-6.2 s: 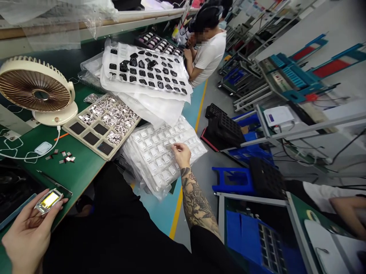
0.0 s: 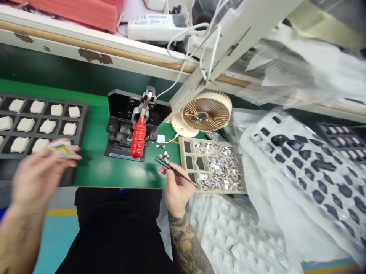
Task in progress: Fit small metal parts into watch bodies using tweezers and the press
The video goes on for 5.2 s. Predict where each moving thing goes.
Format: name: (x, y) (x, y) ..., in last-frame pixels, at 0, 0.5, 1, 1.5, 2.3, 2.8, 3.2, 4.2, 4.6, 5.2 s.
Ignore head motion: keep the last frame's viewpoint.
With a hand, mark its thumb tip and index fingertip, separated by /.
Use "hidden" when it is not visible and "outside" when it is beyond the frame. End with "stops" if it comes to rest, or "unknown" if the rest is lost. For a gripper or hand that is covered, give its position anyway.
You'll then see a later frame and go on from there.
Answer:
watch body with yellow battery: (62, 151) (129, 163) (128, 162) (130, 160) (140, 166) (142, 168) (142, 171) (125, 170) (126, 172) (142, 170)
metal tweezers: (176, 172) (155, 173) (153, 173) (171, 167) (155, 164) (154, 160) stops
small metal part: hidden hidden hidden hidden hidden (204, 177) (204, 174) (132, 168) hidden hidden
left hand: (68, 153)/(72, 142) (135, 166)/(138, 160) (134, 165)/(135, 155) (132, 159)/(133, 153) (134, 166)/(132, 161) (135, 167)/(132, 161) (137, 171)/(136, 167) (135, 171)/(133, 175) (132, 170)/(129, 175) (136, 172)/(136, 159)
right hand: (168, 169)/(169, 164) (145, 171)/(143, 167) (146, 170)/(145, 168) (173, 166)/(169, 168) (160, 173)/(162, 162) (207, 177)/(201, 175) (210, 173)/(207, 174) (135, 168)/(131, 165) (130, 178)/(124, 167) (220, 221)/(219, 213)

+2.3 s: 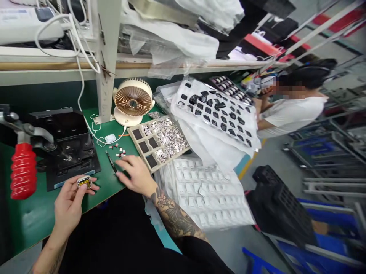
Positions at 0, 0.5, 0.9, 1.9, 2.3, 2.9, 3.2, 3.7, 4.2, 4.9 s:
watch body with yellow battery: (84, 182) (85, 183) (87, 185) (78, 191) (78, 193) (82, 185) (98, 182) (86, 187) (66, 199) (67, 197)
white watch back cover: hidden hidden hidden hidden hidden hidden (196, 175) (128, 175) (65, 197) (66, 195)
small metal part: hidden (158, 153) (153, 152) (83, 186) hidden hidden hidden hidden hidden hidden
left hand: (86, 182)/(86, 177) (88, 183)/(85, 178) (93, 185)/(92, 180) (90, 187)/(91, 191) (85, 188)/(87, 194) (89, 188)/(83, 175) (102, 187)/(91, 175) (92, 190)/(85, 179) (78, 200)/(75, 183) (72, 199)/(74, 187)
right hand: (119, 172)/(117, 161) (159, 152)/(155, 153) (156, 149)/(155, 151) (87, 184)/(81, 184) (88, 196)/(74, 191) (181, 179)/(179, 173) (192, 177)/(192, 171) (133, 177)/(130, 171) (77, 197)/(67, 193) (79, 188)/(75, 187)

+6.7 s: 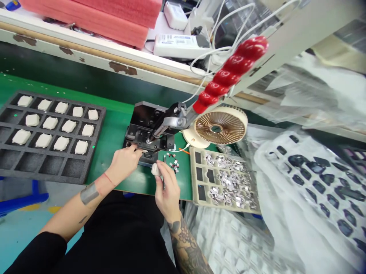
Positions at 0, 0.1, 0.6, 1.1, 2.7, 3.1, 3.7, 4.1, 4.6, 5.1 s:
watch body with yellow battery: (155, 169) (155, 169) (53, 143) (10, 131) (24, 138) hidden hidden hidden hidden hidden
watch body with yellow battery: (129, 156) (130, 154) (134, 149) hidden (6, 113) (6, 119) hidden hidden hidden hidden
watch body with white back: (25, 100) (25, 100) (25, 100) (25, 100) (25, 100) (25, 100) (60, 74) (62, 74) hidden hidden
white watch back cover: (155, 169) (155, 169) (53, 143) (10, 131) (24, 138) hidden hidden hidden hidden hidden
white watch back cover: (129, 155) (130, 153) (134, 148) hidden (6, 113) (6, 119) hidden hidden hidden hidden
metal tweezers: (165, 158) (165, 158) (165, 158) (165, 158) (165, 158) (165, 158) (165, 158) (168, 169) (155, 189) (110, 177)
red-handled press lever: (231, 75) (231, 75) (203, 109) (177, 141) (215, 77) stops
black foam compartment tray: (46, 136) (46, 136) (46, 136) (46, 136) (46, 136) (49, 146) (77, 92) (79, 92) (90, 86) (90, 86)
left hand: (140, 154)/(143, 153) (144, 162)/(148, 155) (47, 148)/(47, 141) outside (19, 115)/(20, 114) (35, 144)/(34, 135) (86, 115)/(82, 101) (106, 113)/(100, 112) (109, 114)/(107, 108) (107, 109)/(104, 105)

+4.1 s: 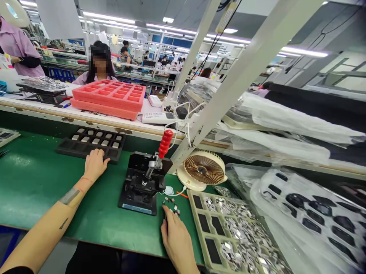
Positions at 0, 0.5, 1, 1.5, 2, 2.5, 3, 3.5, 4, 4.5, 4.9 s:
metal tweezers: (165, 215) (150, 238) (106, 225) (106, 227) (110, 222) (123, 192) (119, 194) (119, 188) stops
black foam compartment tray: (93, 145) (102, 142) stops
left hand: (108, 159)/(103, 158) (111, 159)/(109, 154) (109, 155)/(107, 151) (109, 151)/(103, 145) (115, 167)/(112, 168) (113, 161)/(118, 174) (120, 183)/(121, 187) (122, 180)/(115, 180) (122, 177)/(121, 183) (122, 182)/(116, 183) (122, 176)/(117, 180)
right hand: (165, 220)/(161, 207) (156, 236)/(151, 228) (103, 222)/(102, 220) (104, 223)/(102, 219) (108, 221)/(104, 219) (127, 200)/(120, 187) (121, 201)/(113, 191) (122, 202)/(112, 194) (125, 199)/(114, 193) (121, 202)/(111, 195) (122, 205)/(113, 194)

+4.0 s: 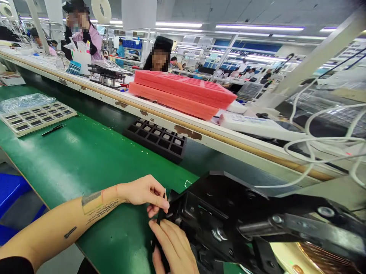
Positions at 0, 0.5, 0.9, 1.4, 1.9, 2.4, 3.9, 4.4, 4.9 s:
metal tweezers: (158, 221) (156, 220) (159, 220) (159, 218) (159, 219) (159, 214) (156, 205) (162, 205) (158, 212)
left hand: (174, 209)/(163, 213) (173, 219)/(156, 209) (174, 207)/(159, 206) (172, 198)/(163, 202) (173, 199)/(162, 203) (172, 196)/(160, 197) (171, 189)/(158, 191) (168, 187)/(164, 193) (172, 198)/(156, 200)
right hand: (163, 243)/(150, 225) (158, 246)/(146, 227) (159, 255)/(150, 227) (153, 254)/(148, 228) (150, 259)/(146, 235) (151, 248)/(146, 231) (146, 234)/(145, 216) (161, 232)/(153, 218) (141, 242)/(146, 221)

